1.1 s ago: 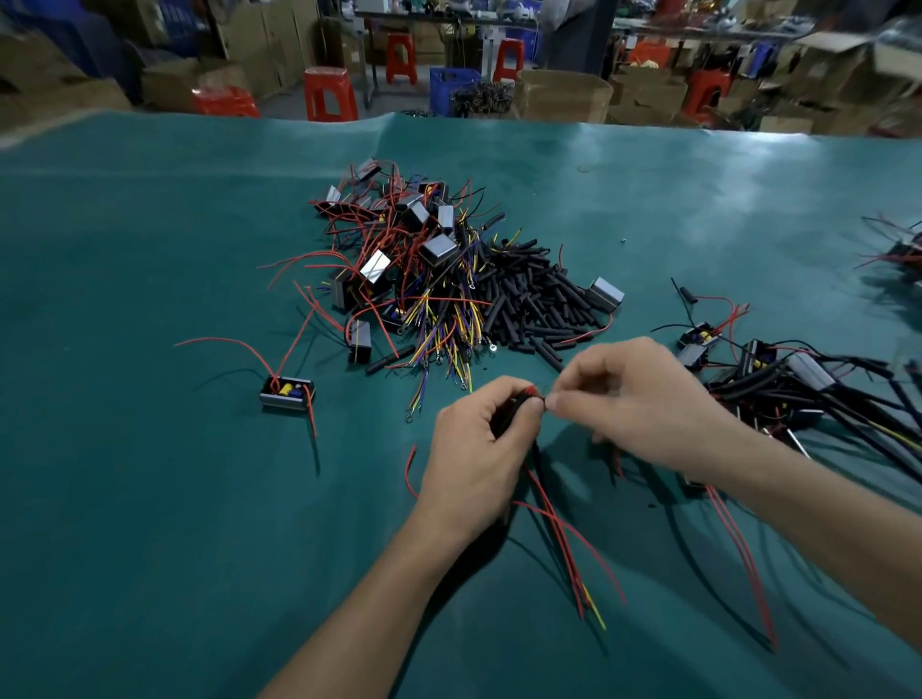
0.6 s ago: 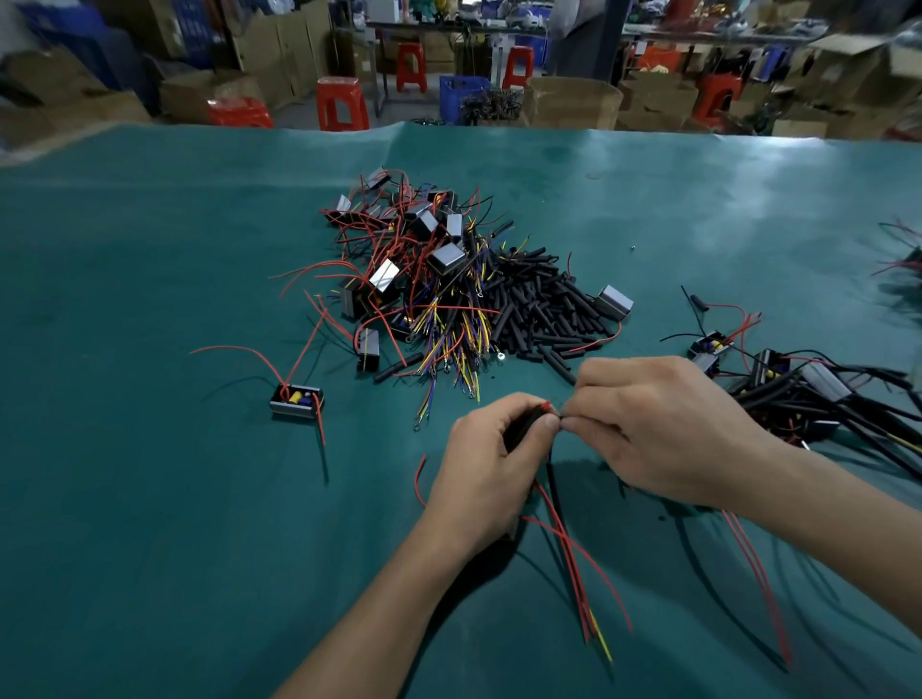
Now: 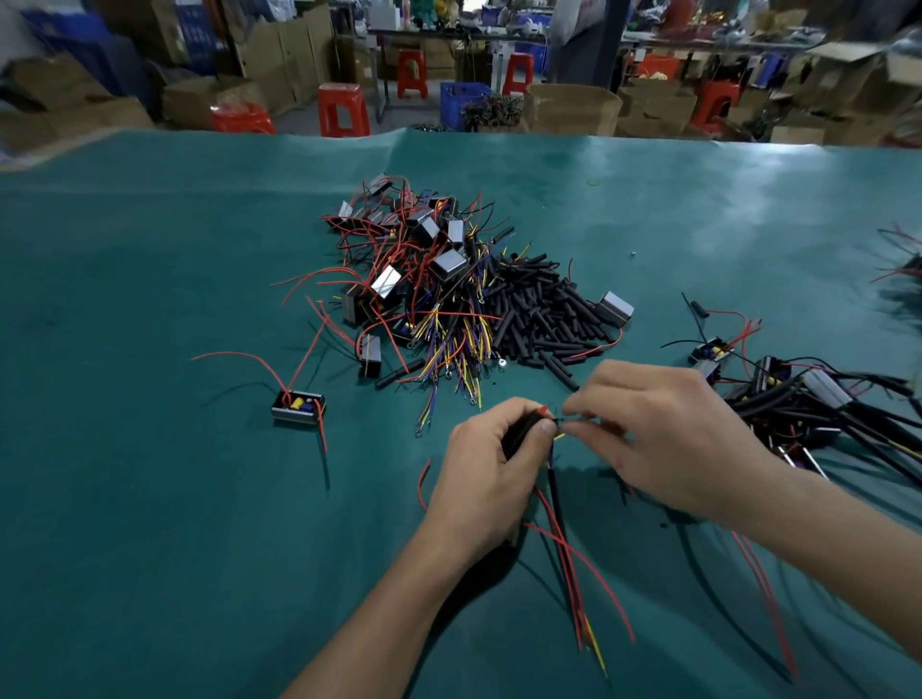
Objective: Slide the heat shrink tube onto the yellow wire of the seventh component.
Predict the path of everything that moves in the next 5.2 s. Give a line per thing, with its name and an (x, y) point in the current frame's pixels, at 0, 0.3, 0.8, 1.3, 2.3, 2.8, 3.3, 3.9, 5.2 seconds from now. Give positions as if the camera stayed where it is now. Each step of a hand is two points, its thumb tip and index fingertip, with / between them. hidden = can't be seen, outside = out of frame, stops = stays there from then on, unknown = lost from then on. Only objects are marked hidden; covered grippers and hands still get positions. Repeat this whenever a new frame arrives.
black module assembly with red and yellow wires and heat shrink tubes: (542, 481) (543, 484) (542, 482) (533, 485) (533, 489) (541, 499) (542, 500) (540, 511) (528, 504)
left hand: (553, 421)/(553, 438) (558, 426)/(559, 440) (549, 419)/(552, 436) (545, 413)/(549, 430) (534, 414)/(537, 435) (544, 430)/(563, 424) (550, 431)/(554, 422) (572, 446)/(567, 436) (572, 450)/(569, 443)
right hand: (569, 424)/(576, 422) (574, 422)/(593, 439) (572, 419)/(566, 430) (560, 458)/(562, 449) (563, 433)/(563, 435) (562, 425)/(554, 421) (563, 421)/(563, 421) (572, 435)/(588, 423) (589, 424)/(588, 416)

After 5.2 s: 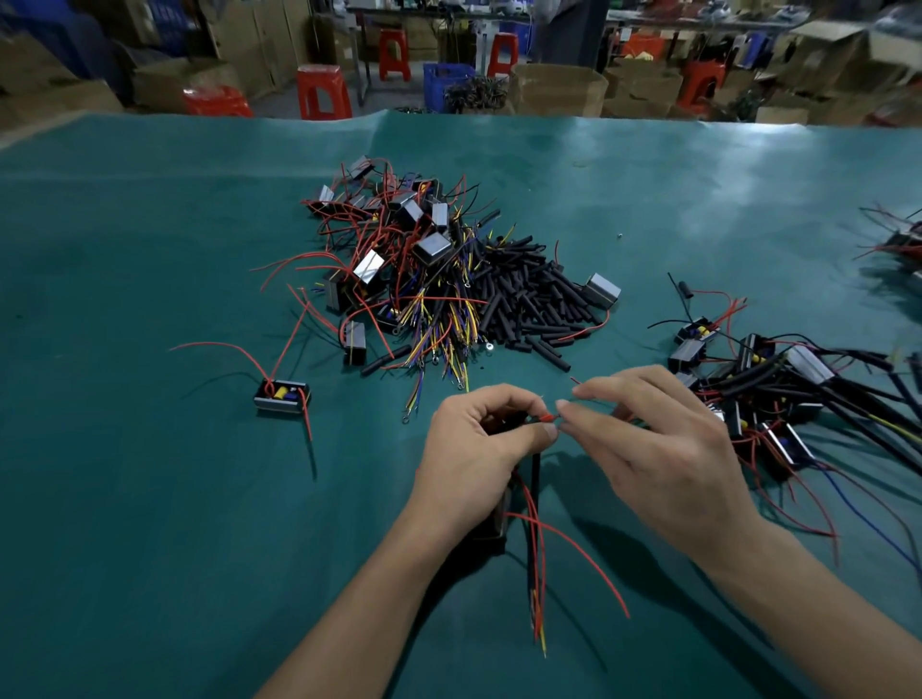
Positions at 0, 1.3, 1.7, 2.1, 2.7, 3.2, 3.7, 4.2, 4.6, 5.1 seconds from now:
black module assembly with red and yellow wires and heat shrink tubes: (516, 487) (517, 484) (508, 485) (503, 494) (497, 505) (495, 511) (495, 509) (479, 518) (490, 507) (540, 467)
left hand: (559, 432)/(556, 425) (557, 423)/(555, 413) (544, 424)/(526, 377) (559, 449)/(540, 393) (560, 465)/(544, 404) (569, 477)/(553, 451) (580, 471)/(571, 466) (561, 483)/(554, 428) (532, 474)/(528, 458) (520, 433)/(524, 411)
right hand: (576, 406)/(575, 397) (556, 412)/(562, 428) (568, 402)/(572, 402) (576, 439)/(573, 430) (570, 444)/(579, 447) (590, 464)/(589, 441) (592, 467)/(595, 457) (569, 466)/(572, 459) (609, 465)/(623, 457) (637, 443)/(629, 435)

